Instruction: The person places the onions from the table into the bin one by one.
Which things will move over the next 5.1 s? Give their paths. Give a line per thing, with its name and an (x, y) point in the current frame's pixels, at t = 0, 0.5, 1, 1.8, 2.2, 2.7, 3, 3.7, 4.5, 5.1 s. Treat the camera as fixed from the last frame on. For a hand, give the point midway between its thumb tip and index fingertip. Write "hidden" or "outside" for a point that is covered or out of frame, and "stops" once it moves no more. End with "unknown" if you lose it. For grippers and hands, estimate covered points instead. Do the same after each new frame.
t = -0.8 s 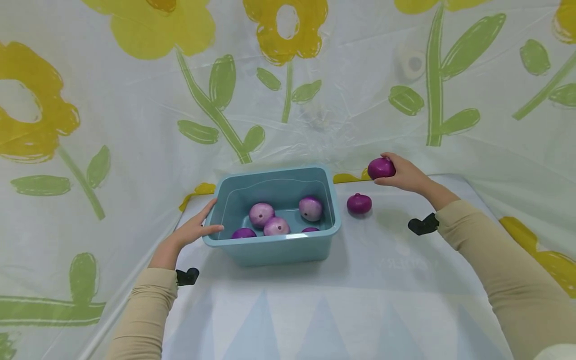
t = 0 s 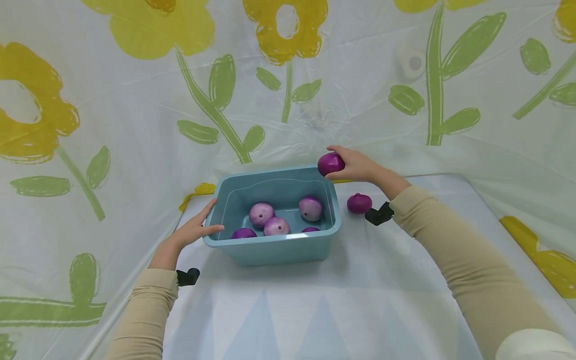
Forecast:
dark purple onion: (330, 164) (302, 177) (289, 188) (272, 214) stops
dark purple onion: (359, 204) (359, 204) (359, 204) (359, 204) (359, 204) (359, 204) (357, 204) (356, 209) (358, 187) (350, 167)
right hand: (326, 164) (296, 177) (283, 186) (322, 167) (348, 176) (354, 192) (354, 199) (354, 209) (355, 187) (347, 166)

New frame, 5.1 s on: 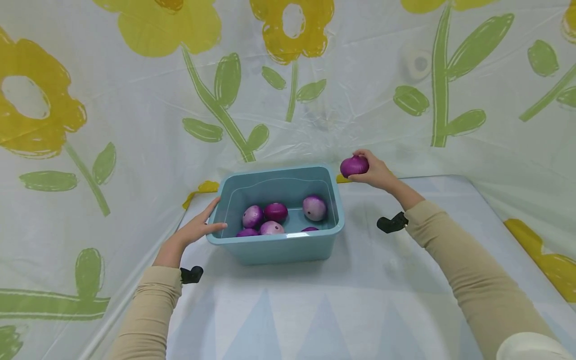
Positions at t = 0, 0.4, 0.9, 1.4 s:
dark purple onion: (355, 167) (344, 158) (327, 156) (302, 166)
right hand: (351, 166) (341, 158) (322, 157) (298, 166)

